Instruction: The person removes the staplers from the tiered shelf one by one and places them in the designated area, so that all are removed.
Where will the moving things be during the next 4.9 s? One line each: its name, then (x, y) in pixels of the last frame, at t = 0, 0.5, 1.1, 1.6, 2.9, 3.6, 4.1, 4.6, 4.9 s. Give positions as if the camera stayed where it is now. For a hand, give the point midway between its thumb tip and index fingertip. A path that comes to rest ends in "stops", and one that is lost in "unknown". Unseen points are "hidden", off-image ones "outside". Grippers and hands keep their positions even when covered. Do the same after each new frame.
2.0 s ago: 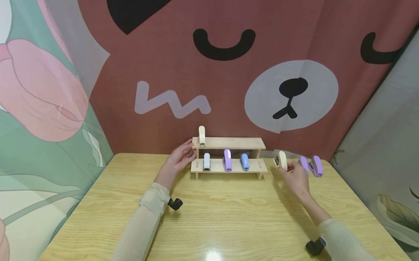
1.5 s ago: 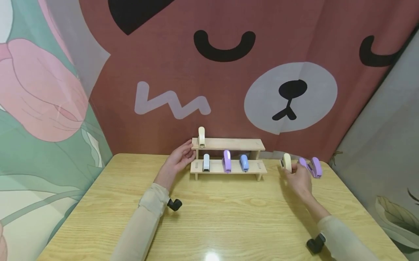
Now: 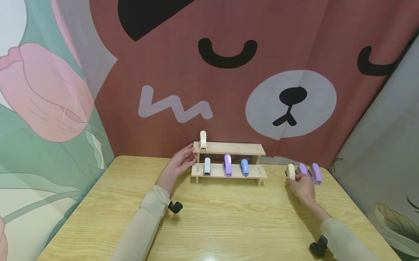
right hand: (292, 180) (293, 181) (291, 175) (281, 171) (245, 160) (225, 154) (210, 152) (204, 149) (204, 147)

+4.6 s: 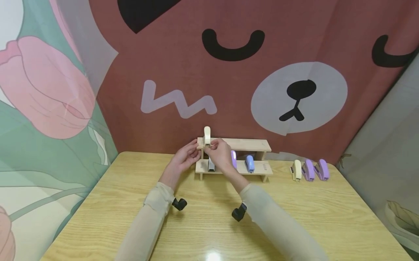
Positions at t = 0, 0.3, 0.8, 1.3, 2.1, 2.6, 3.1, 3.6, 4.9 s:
cream stapler: (207, 136) (207, 135) (207, 135) (208, 135) (214, 130) (219, 130) (227, 134) (237, 136) (271, 149)
right hand: (209, 146) (208, 144) (208, 144) (210, 144) (216, 139) (221, 139) (229, 143) (237, 148) (273, 161)

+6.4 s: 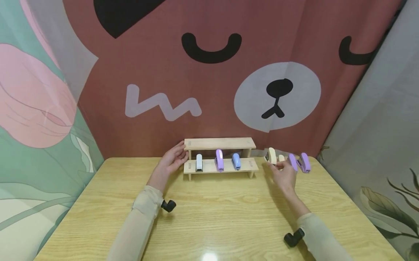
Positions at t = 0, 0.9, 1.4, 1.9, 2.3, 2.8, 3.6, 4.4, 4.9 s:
cream stapler: (272, 156) (269, 161) (267, 162) (264, 161) stops
right hand: (273, 165) (270, 172) (268, 173) (270, 165) (266, 163) (257, 163) (244, 166) (238, 162) (239, 163)

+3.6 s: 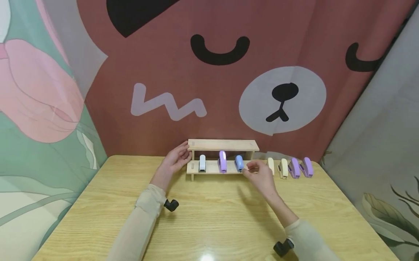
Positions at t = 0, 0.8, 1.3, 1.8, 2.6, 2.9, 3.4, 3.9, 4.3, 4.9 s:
blue stapler: (240, 163) (239, 162) (239, 162) (239, 162) (244, 161) (248, 163) (255, 164) (262, 166) (272, 168) (288, 174)
right hand: (247, 168) (241, 164) (242, 165) (242, 165) (245, 163) (248, 165) (256, 165) (264, 169) (274, 170) (290, 177)

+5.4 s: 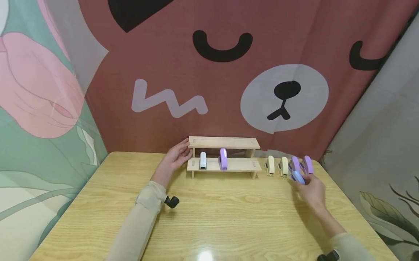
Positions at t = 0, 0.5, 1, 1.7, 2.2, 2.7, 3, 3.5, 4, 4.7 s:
blue stapler: (298, 178) (303, 181) (306, 181) stops
right hand: (299, 180) (305, 184) (309, 185) (310, 183) (303, 178) (278, 176) (265, 171) (244, 163) (231, 162) (224, 163)

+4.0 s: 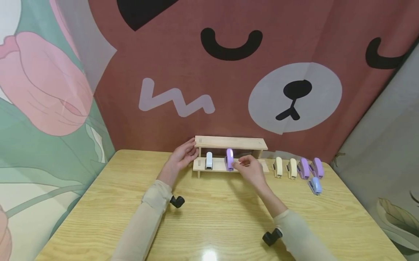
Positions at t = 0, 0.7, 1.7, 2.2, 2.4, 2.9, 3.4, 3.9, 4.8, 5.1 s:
purple stapler: (230, 159) (229, 159) (230, 158) (231, 158) (233, 159) (239, 159) (247, 160) (254, 165) (282, 173) (293, 176)
right hand: (238, 163) (231, 164) (231, 165) (233, 165) (235, 165) (242, 165) (249, 168) (256, 172) (285, 181) (295, 186)

